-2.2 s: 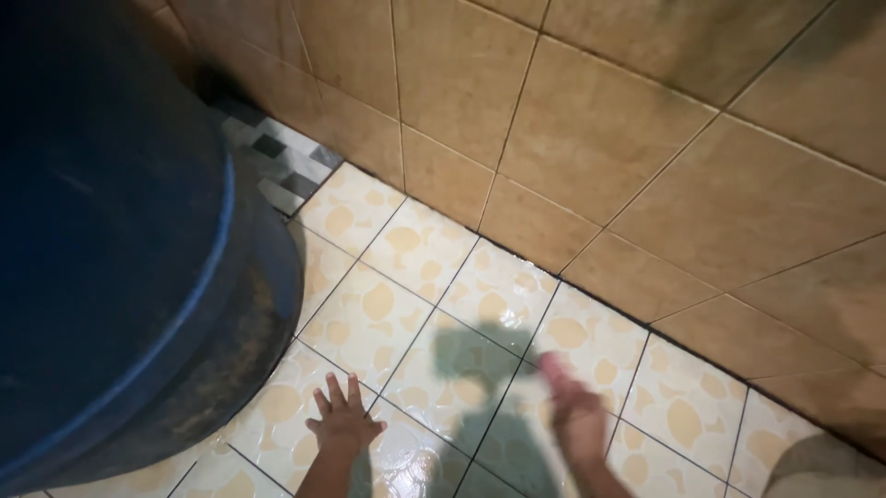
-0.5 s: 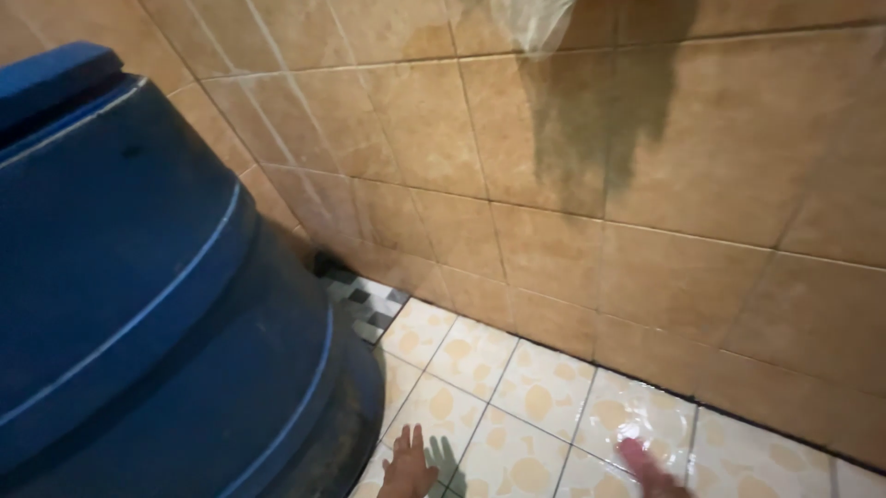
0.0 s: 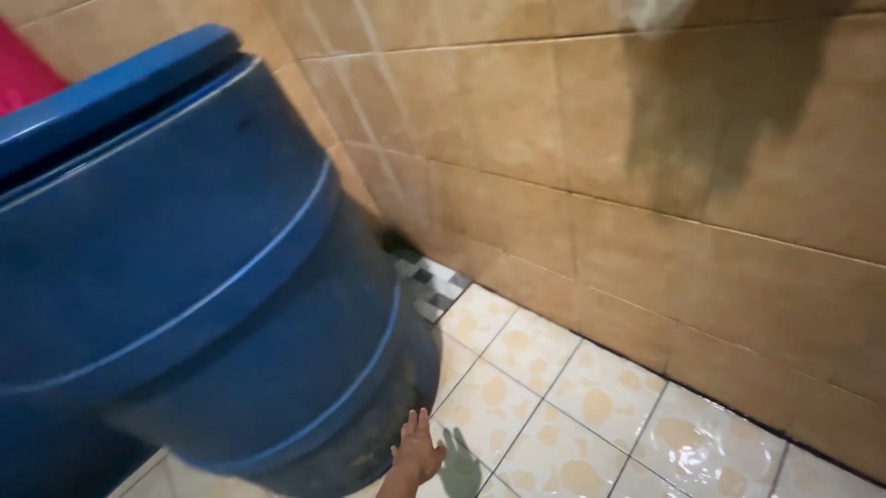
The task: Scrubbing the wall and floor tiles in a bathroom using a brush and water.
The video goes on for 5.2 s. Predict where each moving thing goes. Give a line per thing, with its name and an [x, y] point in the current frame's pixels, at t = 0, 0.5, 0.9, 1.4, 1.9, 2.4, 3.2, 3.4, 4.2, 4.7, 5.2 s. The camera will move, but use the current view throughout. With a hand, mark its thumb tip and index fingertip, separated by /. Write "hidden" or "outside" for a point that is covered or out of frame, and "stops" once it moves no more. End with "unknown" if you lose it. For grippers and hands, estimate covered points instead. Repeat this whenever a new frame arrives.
pink scrub brush: hidden [684, 496] [668, 436] [591, 409] [548, 400] outside [472, 467] [495, 416] [446, 443] [519, 360] [438, 427]
left hand: [445, 448]/[420, 406] [431, 453]/[407, 410] [461, 457]/[434, 408] [460, 455]/[443, 413] [464, 460]/[448, 442] outside/[415, 467] outside/[427, 494] outside/[429, 495] outside/[428, 495] outside unknown

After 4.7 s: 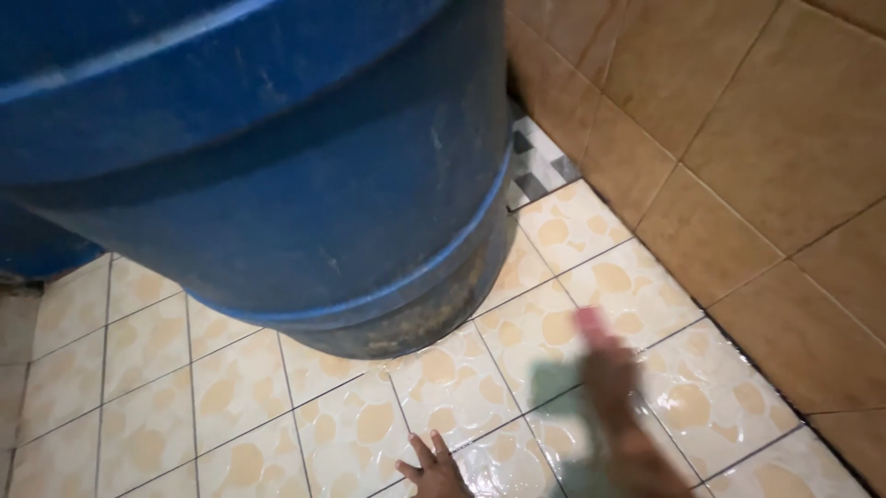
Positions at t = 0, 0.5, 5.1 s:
pink scrub brush: [594, 332] [467, 362] [759, 491]
right hand: [596, 358]/[596, 343] [485, 380]/[481, 370] outside/[749, 497]

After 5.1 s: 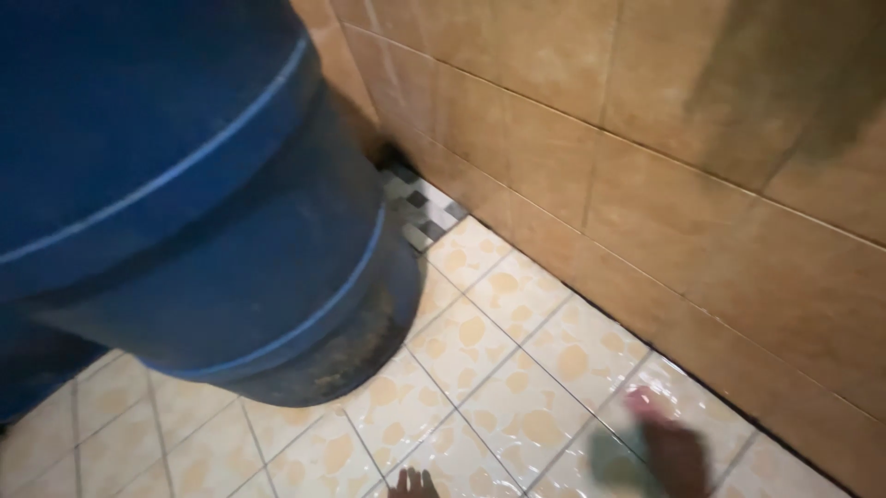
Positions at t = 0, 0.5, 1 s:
pink scrub brush: [647, 408] [617, 389] [593, 373]

